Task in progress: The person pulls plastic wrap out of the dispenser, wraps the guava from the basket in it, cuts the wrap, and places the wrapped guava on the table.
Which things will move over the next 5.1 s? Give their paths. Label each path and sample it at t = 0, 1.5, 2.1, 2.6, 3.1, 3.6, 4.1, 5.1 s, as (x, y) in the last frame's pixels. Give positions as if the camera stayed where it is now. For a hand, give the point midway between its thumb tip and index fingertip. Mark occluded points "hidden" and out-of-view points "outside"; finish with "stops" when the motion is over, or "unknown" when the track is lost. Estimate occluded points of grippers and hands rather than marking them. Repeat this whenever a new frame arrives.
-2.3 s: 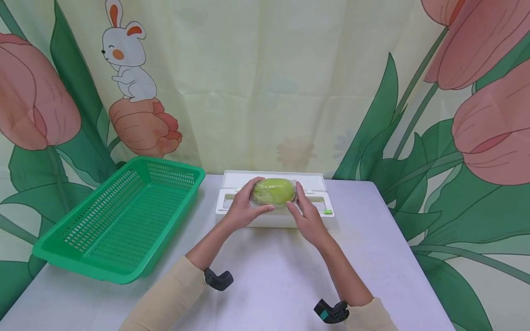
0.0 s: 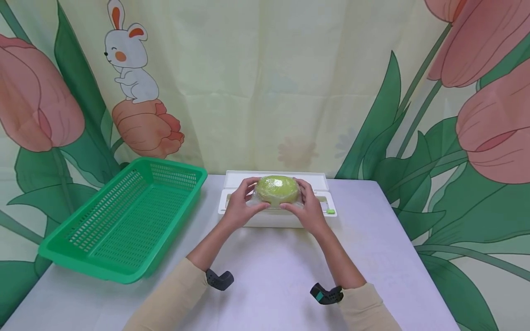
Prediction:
green guava in plastic wrap: (277, 188) (277, 184) (278, 180) (279, 178) (280, 175) (281, 174) (283, 172) (285, 170)
left hand: (267, 193) (266, 188) (265, 184) (265, 181) (265, 179) (266, 178) stops
right hand: (290, 192) (293, 188) (295, 184) (296, 181) (297, 179) (299, 178) (301, 177) (306, 175)

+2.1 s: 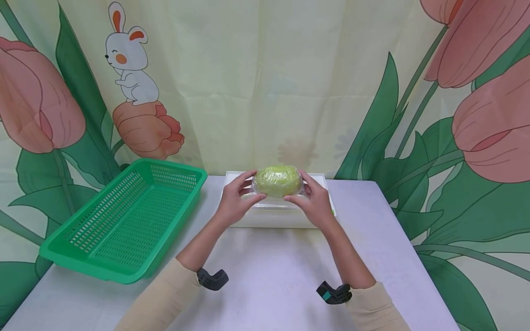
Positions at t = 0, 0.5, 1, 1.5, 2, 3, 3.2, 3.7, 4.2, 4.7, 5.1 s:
green guava in plastic wrap: (277, 180) (278, 178) (279, 175) (280, 174) (281, 172) (284, 170) (285, 168) (284, 172) (283, 179) (283, 185) (280, 192)
left hand: (265, 184) (264, 182) (264, 179) (265, 178) (265, 177) (265, 174) (266, 173) (271, 178) (273, 181) (274, 188) (274, 190)
right hand: (294, 184) (295, 181) (296, 179) (298, 178) (299, 177) (305, 175) (306, 175) (306, 177) (299, 184) (299, 185) (294, 194)

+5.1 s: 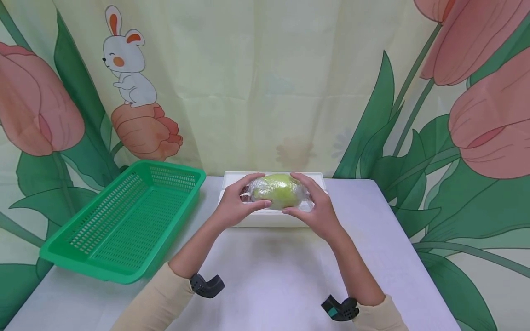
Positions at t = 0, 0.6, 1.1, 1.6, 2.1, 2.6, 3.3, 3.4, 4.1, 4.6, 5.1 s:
green guava in plastic wrap: (277, 191) (276, 194) (276, 198) (275, 197) (274, 193) (274, 193) (275, 190) (275, 189) (275, 184) (277, 181) (279, 179)
right hand: (290, 193) (289, 193) (289, 196) (287, 198) (288, 195) (287, 196) (289, 192) (290, 191) (291, 186) (292, 183) (294, 183)

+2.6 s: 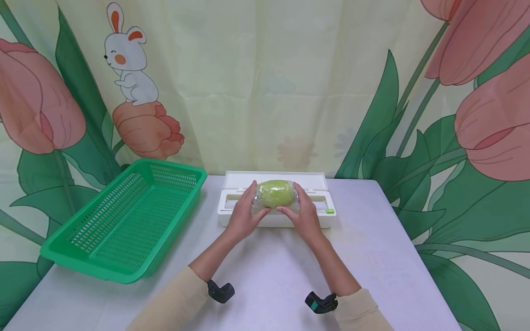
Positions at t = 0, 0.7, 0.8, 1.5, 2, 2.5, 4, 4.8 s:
green guava in plastic wrap: (276, 193) (277, 190) (277, 189) (277, 184) (279, 181) (281, 179) (278, 212) (277, 233)
left hand: (265, 196) (268, 191) (268, 191) (268, 187) (269, 184) (269, 183) (267, 215) (262, 225)
right hand: (288, 196) (291, 192) (291, 191) (293, 186) (294, 184) (296, 183) (292, 213) (287, 234)

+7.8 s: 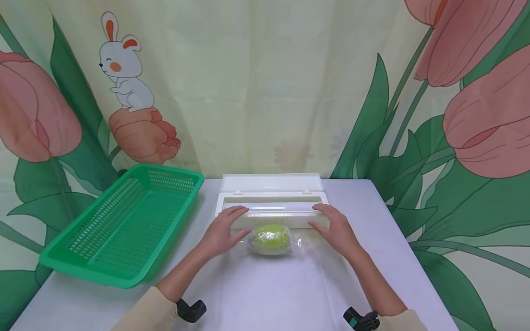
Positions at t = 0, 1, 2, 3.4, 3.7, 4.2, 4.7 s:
small green sliding cutter: (325, 211) (325, 211) (325, 211) (304, 211) (304, 211) (297, 211) (293, 211)
left hand: (251, 221) (237, 217) (230, 214) (230, 217) (230, 216) (230, 216) (234, 212)
right hand: (314, 216) (323, 213) (327, 213) (315, 216) (312, 214) (309, 215) (313, 213)

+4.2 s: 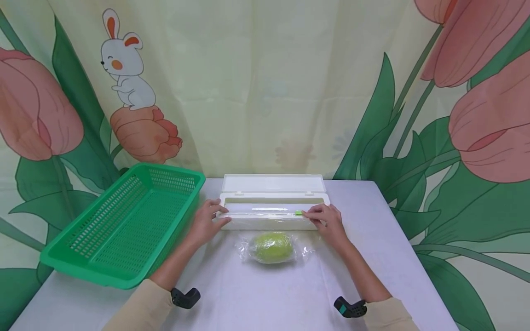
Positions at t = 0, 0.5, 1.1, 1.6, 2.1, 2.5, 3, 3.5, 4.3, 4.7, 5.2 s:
small green sliding cutter: (299, 212) (295, 213) (295, 213) (295, 213) (295, 213) (296, 213) (290, 213) (254, 213) (220, 213) stops
left hand: (231, 217) (235, 212) (263, 210) (281, 211) (295, 213) (300, 215) (294, 215) (258, 215) (223, 215) (232, 218) (232, 220)
right hand: (310, 216) (315, 214) (323, 215) (325, 216) (324, 215) (324, 216) (324, 216) (325, 216) (325, 216) (326, 214) (327, 219)

